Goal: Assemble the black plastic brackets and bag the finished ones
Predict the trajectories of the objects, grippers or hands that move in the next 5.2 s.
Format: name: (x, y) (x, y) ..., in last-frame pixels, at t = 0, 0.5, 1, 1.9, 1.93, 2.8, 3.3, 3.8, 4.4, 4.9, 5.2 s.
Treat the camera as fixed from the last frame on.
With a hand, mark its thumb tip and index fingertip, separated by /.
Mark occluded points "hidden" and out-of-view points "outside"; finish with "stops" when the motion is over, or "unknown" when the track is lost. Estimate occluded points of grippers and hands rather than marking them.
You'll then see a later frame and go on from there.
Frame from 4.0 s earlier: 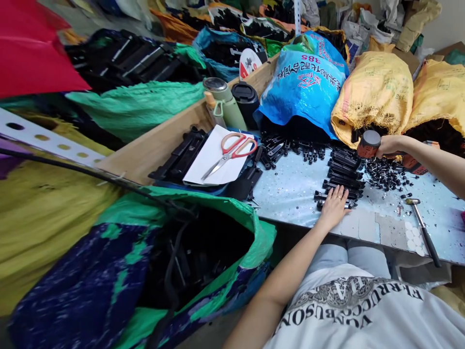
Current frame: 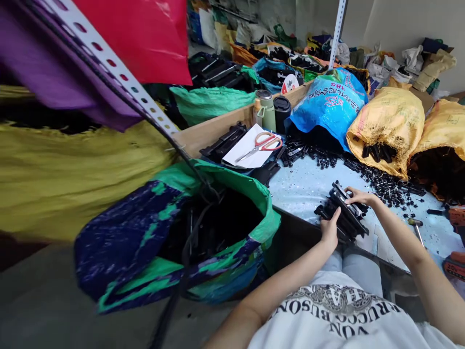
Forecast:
bunch of assembled black brackets: (344, 212) (262, 195) (189, 238) hidden hidden hidden hidden hidden hidden hidden hidden
black bracket channel body: hidden hidden hidden (372, 154) (372, 153) (372, 224) (383, 223) (383, 215) (369, 228) (361, 223) (360, 222)
short black plastic link: hidden hidden hidden (334, 161) (335, 165) (362, 214) (375, 220) (379, 211) hidden hidden hidden
long black plastic arm: hidden hidden hidden hidden hidden hidden hidden hidden hidden (423, 186) (387, 222)
left hand: (340, 207)/(338, 208) (253, 178)/(261, 178) (311, 197)/(296, 176) (335, 165)/(332, 159) (338, 169)/(334, 162) (361, 217)/(362, 208) (372, 223)/(376, 215) (377, 213)/(384, 205) (361, 225)/(371, 218) (358, 225)/(362, 219) (359, 224)/(363, 220)
right hand: (344, 203)/(342, 195) (264, 170)/(264, 167) (319, 185)/(321, 176) (370, 157)/(376, 153) (370, 158)/(376, 154) (373, 213)/(369, 205) (381, 227)/(378, 211) (376, 219)/(380, 202) (402, 187)/(401, 187) (415, 187)/(436, 184) (390, 228)/(388, 225)

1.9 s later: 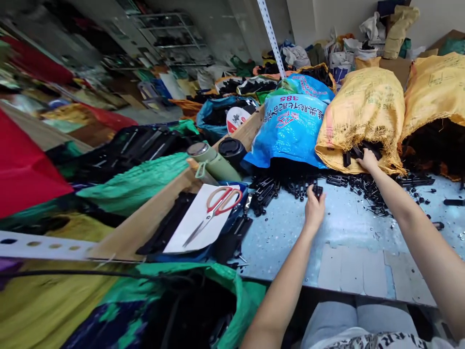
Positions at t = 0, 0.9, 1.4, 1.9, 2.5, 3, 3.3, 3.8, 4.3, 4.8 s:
black bracket channel body: (359, 152) (385, 254) (396, 260) (390, 254) (383, 260) (371, 253) (369, 252) (366, 253) (364, 253) (359, 258)
short black plastic link: (318, 191) (365, 251) (383, 263) (381, 258) hidden hidden hidden hidden hidden hidden
long black plastic arm: hidden hidden hidden hidden hidden (433, 179) (402, 251) (410, 268) (402, 277) (400, 274)
left hand: (322, 195)/(316, 187) (365, 255)/(364, 239) (380, 269)/(382, 250) (380, 258)/(386, 242) (371, 261)/(381, 246) (367, 259)/(371, 247) (368, 257)/(373, 249) (379, 263)/(383, 254) (383, 263)/(385, 248) (384, 273)/(380, 254)
right hand: (358, 160)/(364, 152) (380, 242)/(373, 228) (394, 269)/(384, 243) (382, 264)/(381, 235) (407, 186)/(407, 184) (423, 179)/(449, 167) (409, 249)/(406, 242) (414, 272)/(417, 266) (401, 278)/(403, 271) (398, 273)/(400, 267)

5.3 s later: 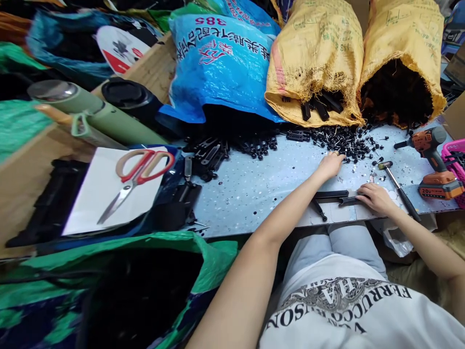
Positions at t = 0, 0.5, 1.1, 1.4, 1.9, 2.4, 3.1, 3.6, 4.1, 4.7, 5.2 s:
black bracket channel body: (331, 195) (331, 195) (332, 197) (329, 196) (329, 200) (333, 199) (338, 202) (337, 202) (335, 205) (338, 204) (363, 258)
long black plastic arm: (356, 202) (361, 201) (361, 201) (361, 201) (361, 201) (357, 200) (368, 199) (365, 198) (355, 203) (364, 197) hidden
left hand: (340, 164)/(344, 160) (308, 183)/(309, 182) (315, 198)/(318, 193) (315, 197)/(319, 191) (326, 208)/(321, 212) (341, 209)/(342, 196) (337, 188)/(329, 195) (335, 185)/(328, 192) (330, 193)/(321, 202) (334, 190)/(325, 197) (335, 247)/(354, 242)
right hand: (359, 197)/(358, 193) (364, 164)/(360, 161) (353, 191)/(346, 195) (334, 200)/(327, 189) (324, 201)/(312, 192) (359, 204)/(366, 194) (341, 210)/(342, 198) (341, 210)/(335, 194) (351, 207)/(366, 199) (346, 211)/(342, 195) (378, 238)/(357, 244)

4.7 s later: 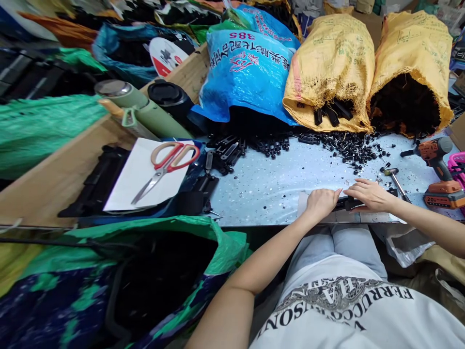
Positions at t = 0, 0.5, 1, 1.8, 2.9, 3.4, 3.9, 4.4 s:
black bracket channel body: (343, 203) (366, 251) (316, 170) (306, 156) stops
black bracket channel body: hidden hidden (340, 129) (338, 180) (339, 191) (339, 185) (335, 183) (334, 198)
short black plastic link: hidden hidden hidden (289, 144) (320, 186) (326, 189) (326, 186) (328, 208)
left hand: (340, 190)/(331, 197) (341, 237)/(357, 238) (332, 178)/(327, 165) (290, 154)/(291, 151) (324, 186)/(324, 177) (330, 191)/(332, 180) (326, 183)/(330, 173) (317, 201)/(312, 189)
right hand: (351, 211)/(348, 196) (381, 234)/(360, 241) (336, 132)/(336, 128) (346, 183)/(344, 177) (337, 179)/(330, 168) (336, 191)/(329, 176) (332, 191)/(331, 170) (359, 136)/(358, 135)

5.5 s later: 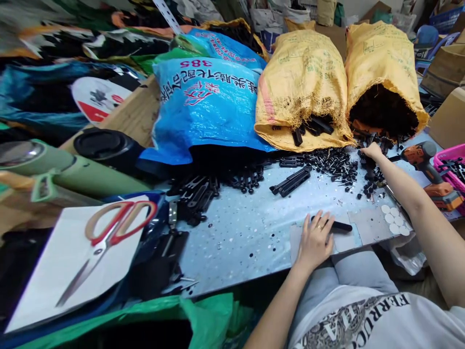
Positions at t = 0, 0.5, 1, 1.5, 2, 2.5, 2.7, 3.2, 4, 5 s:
black bracket channel body: (333, 225) (327, 227) (329, 228) (328, 233) (329, 234) (338, 228) (338, 228) (338, 230) (340, 230) (333, 236)
short black plastic link: (330, 243) (330, 243) (330, 243) (330, 243) (330, 243) (330, 243) (330, 243) (330, 243) hidden (319, 236)
long black plastic arm: (367, 155) (363, 204) (365, 224) (356, 231) (357, 228) (360, 226) (363, 225) (363, 225) (367, 222) (369, 219)
left hand: (330, 233)/(335, 219) (324, 229)/(330, 219) (340, 228)/(339, 216) (353, 240)/(342, 219) (350, 236)/(341, 222) (356, 204)/(353, 196) (350, 188)/(354, 188) (311, 224)/(314, 223) (351, 234)/(348, 217) (332, 239)/(330, 241)
right hand: (361, 150)/(370, 146) (371, 222)/(357, 222) (367, 228)/(363, 222) (359, 234)/(360, 228) (359, 228)/(358, 228) (363, 223)/(365, 218) (367, 197)/(367, 194) (357, 216)/(355, 218) (359, 234)/(351, 218) (324, 237)/(312, 225)

